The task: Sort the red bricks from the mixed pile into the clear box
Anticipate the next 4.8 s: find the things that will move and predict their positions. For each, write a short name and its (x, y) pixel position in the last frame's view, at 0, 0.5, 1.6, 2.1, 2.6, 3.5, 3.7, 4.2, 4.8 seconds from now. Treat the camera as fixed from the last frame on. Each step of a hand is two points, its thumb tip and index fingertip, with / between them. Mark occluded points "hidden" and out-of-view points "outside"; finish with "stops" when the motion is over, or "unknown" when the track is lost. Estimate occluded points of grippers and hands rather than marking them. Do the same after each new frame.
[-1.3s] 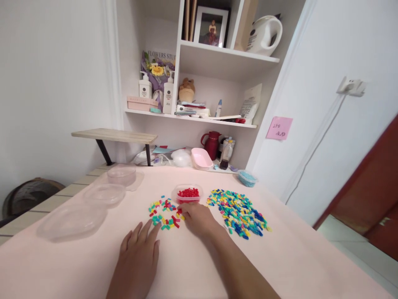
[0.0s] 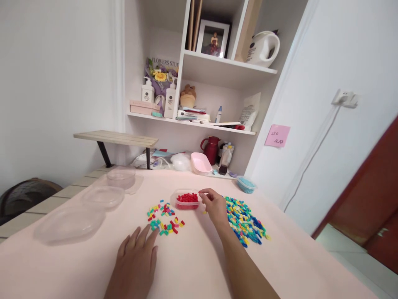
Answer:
red brick: hidden hidden hidden hidden hidden hidden hidden (173, 225) (181, 220)
right hand: (200, 192)/(198, 195) (201, 190)/(195, 189) (190, 205)/(187, 206) (183, 215)/(176, 216) (186, 223)/(177, 222) (200, 191)/(197, 188) (195, 196)/(190, 198) (180, 228)/(170, 221) (187, 224)/(181, 224)

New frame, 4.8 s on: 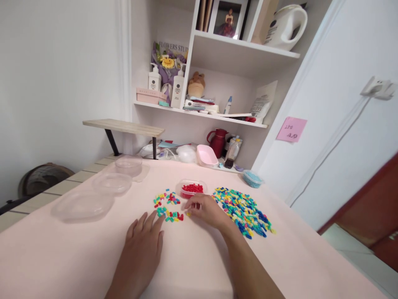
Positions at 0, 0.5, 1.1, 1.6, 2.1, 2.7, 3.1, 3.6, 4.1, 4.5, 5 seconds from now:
red brick: hidden hidden hidden hidden (180, 223) (180, 223) (180, 223) (180, 223) (181, 224) (200, 180) hidden
right hand: (192, 212)/(186, 211) (187, 211)/(183, 212) (199, 188)/(195, 188) (182, 221)/(176, 216) (192, 213)/(185, 215) (184, 218)/(177, 218) (187, 217)/(180, 218) (200, 186)/(196, 181) (186, 224)/(179, 224) (202, 182)/(200, 182) (186, 201)/(179, 200)

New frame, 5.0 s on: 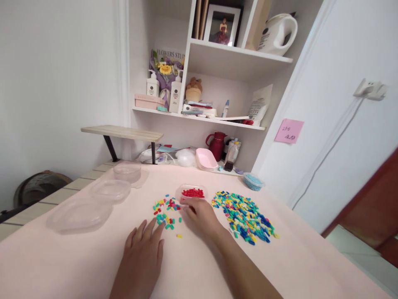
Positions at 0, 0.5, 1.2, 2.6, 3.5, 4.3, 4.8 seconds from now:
right hand: (187, 208)/(179, 206) (191, 211)/(184, 211) (198, 189)/(195, 186) (196, 189)/(195, 188) (181, 215)/(170, 203) (176, 209)/(172, 208) (181, 213)/(177, 213)

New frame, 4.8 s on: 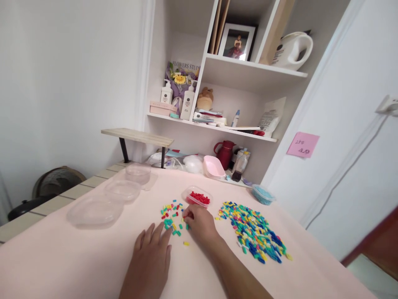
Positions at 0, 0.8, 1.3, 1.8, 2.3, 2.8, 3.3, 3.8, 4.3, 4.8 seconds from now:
red brick: hidden hidden (177, 213) (179, 219) (194, 195) hidden hidden hidden hidden hidden
right hand: (188, 220)/(184, 218) (189, 200)/(183, 199) (182, 212)/(178, 211) (184, 217)/(177, 217) (200, 197)/(198, 199) (191, 204)/(186, 204) (180, 221)/(178, 224) (204, 193)/(203, 197) (209, 190)/(207, 193) (178, 218)/(166, 209)

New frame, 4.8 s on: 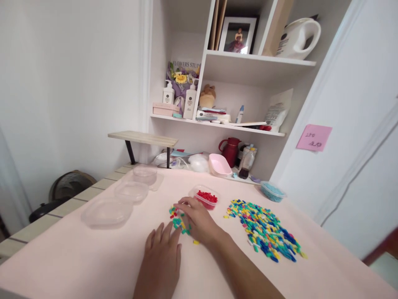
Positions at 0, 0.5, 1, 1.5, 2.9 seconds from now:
red brick: hidden (184, 217) (188, 214) (193, 211) hidden
right hand: (186, 217)/(174, 208) (191, 217)/(181, 216) (187, 220)/(180, 220) (190, 217)/(190, 214) (180, 213)/(175, 212)

